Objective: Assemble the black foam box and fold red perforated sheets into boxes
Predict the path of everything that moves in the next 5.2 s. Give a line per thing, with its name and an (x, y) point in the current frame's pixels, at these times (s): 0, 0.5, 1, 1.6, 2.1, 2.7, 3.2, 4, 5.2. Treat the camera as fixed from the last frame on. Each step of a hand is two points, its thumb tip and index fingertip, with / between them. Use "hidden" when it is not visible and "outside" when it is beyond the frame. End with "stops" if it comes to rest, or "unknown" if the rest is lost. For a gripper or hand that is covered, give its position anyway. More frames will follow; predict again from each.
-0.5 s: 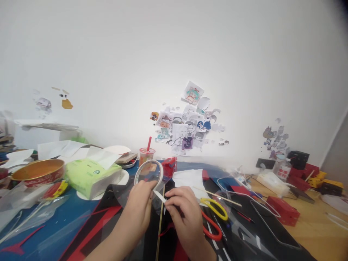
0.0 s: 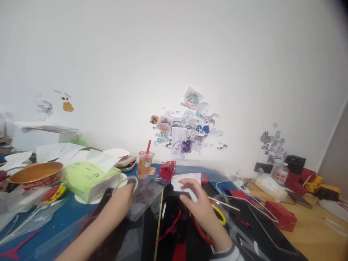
white double-sided tape roll: (129, 186) (131, 199) stops
black foam box with clear window: (174, 221) (175, 211) (167, 213) (166, 216) (169, 220) (169, 217) stops
short white tape strip: (164, 209) (169, 216) (155, 204) (167, 193) (166, 199) (168, 199) (168, 199) stops
left hand: (132, 188)/(137, 185) (168, 221)/(176, 199) (156, 200)/(161, 189) (163, 193)/(161, 208) (165, 198)/(166, 212) (165, 199)/(168, 212) (167, 199)/(168, 215) (168, 201)/(168, 215) (167, 201)/(170, 213)
right hand: (184, 196)/(184, 189) (180, 198)/(186, 189) (173, 196)/(177, 184) (176, 196)/(177, 192) (178, 195)/(176, 197) (179, 196)/(178, 196) (179, 195)/(178, 197) (180, 195)/(178, 198) (184, 194)/(189, 190)

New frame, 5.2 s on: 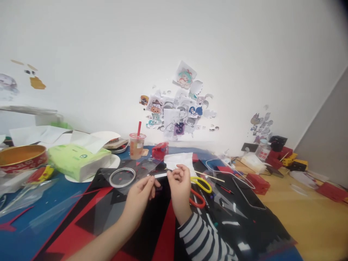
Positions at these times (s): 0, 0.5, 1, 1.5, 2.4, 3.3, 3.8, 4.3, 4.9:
black foam box with clear window: (161, 189) (160, 190) (159, 191) (153, 191) (148, 192) (147, 192) (146, 192) (147, 191) (147, 187)
short white tape strip: (160, 175) (160, 175) (159, 176) (149, 176) (148, 175) (147, 174) (148, 174) (149, 173) (173, 173)
left hand: (156, 176)/(159, 186) (155, 178)/(157, 187) (155, 177)/(155, 184) (155, 181)/(157, 186) (156, 182)/(160, 185) (155, 182)/(160, 183) (156, 182)/(159, 188) (156, 183)/(159, 187) (140, 167)/(142, 173)
right hand: (173, 170)/(178, 166) (171, 172)/(171, 171) (170, 174)/(167, 171) (160, 180)/(156, 179) (163, 179)/(157, 181) (162, 179)/(157, 179) (162, 181)/(156, 181) (166, 179)/(160, 179) (181, 168)/(181, 174)

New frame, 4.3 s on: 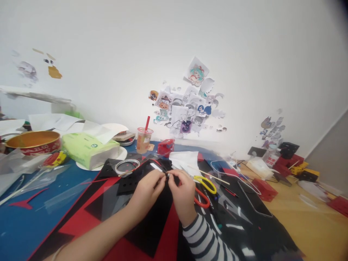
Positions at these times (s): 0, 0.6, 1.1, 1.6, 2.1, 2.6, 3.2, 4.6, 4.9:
short white tape strip: (157, 167) (179, 170) hidden hidden hidden hidden hidden hidden hidden
left hand: (164, 178)/(166, 182) (148, 161)/(150, 167) (160, 172)/(161, 177) (161, 177)/(162, 181) (162, 178)/(163, 185) (162, 180)/(166, 187) (161, 175)/(164, 181) (162, 177)/(163, 186) (161, 176)/(161, 185)
right hand: (173, 175)/(167, 174) (188, 166)/(187, 172) (167, 176)/(163, 173) (166, 177)/(161, 173) (167, 177)/(161, 174) (169, 179)/(162, 172) (169, 176)/(162, 172) (170, 178)/(163, 176) (168, 177)/(162, 176)

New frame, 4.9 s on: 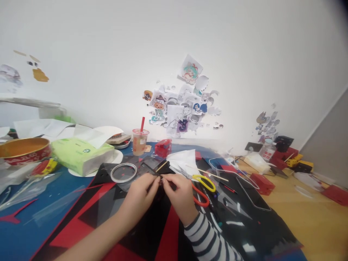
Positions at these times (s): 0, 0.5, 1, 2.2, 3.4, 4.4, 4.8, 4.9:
right hand: (165, 179)/(159, 178) (163, 180)/(160, 177) (165, 179)/(160, 175) (167, 181)/(160, 179) (166, 180)/(161, 178) (185, 169)/(182, 172) (166, 185)/(160, 177) (164, 187)/(158, 177)

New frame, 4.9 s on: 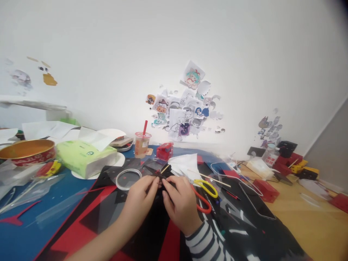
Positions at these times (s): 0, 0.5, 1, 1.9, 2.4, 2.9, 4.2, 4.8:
black foam box with clear window: (160, 194) (164, 190) (164, 185) (162, 174) (157, 171) (155, 169) (158, 172) (158, 172)
left hand: (158, 179)/(160, 187) (162, 184)/(167, 190) (152, 178)/(159, 168) (163, 185)/(158, 164) (160, 179)/(152, 160) (158, 178)/(144, 157) (163, 181)/(155, 161) (162, 181)/(154, 160)
right hand: (167, 191)/(161, 181) (169, 185)/(167, 176) (178, 170)/(176, 168) (174, 163)/(172, 159) (166, 176)/(169, 172) (166, 176)/(161, 176) (166, 178)/(161, 183) (166, 178)/(166, 190)

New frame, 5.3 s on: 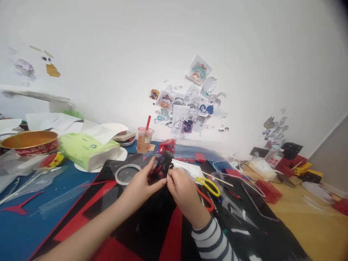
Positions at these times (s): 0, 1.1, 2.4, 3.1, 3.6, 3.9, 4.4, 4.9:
black foam box with clear window: (161, 168) (162, 169) (163, 175) (169, 175) (169, 181) (163, 180) (164, 200) (167, 202)
left hand: (164, 177)/(156, 156) (165, 177)/(155, 155) (165, 179)/(159, 159) (164, 186)/(167, 169) (164, 195)/(169, 173) (154, 195)/(166, 170) (145, 218)/(171, 184) (137, 217)/(169, 186)
right hand: (169, 175)/(167, 183) (172, 174)/(169, 183) (175, 173)/(172, 178) (176, 169)/(172, 169) (173, 182)/(171, 185) (175, 183)/(175, 189) (180, 180)/(182, 193) (184, 180)/(177, 182)

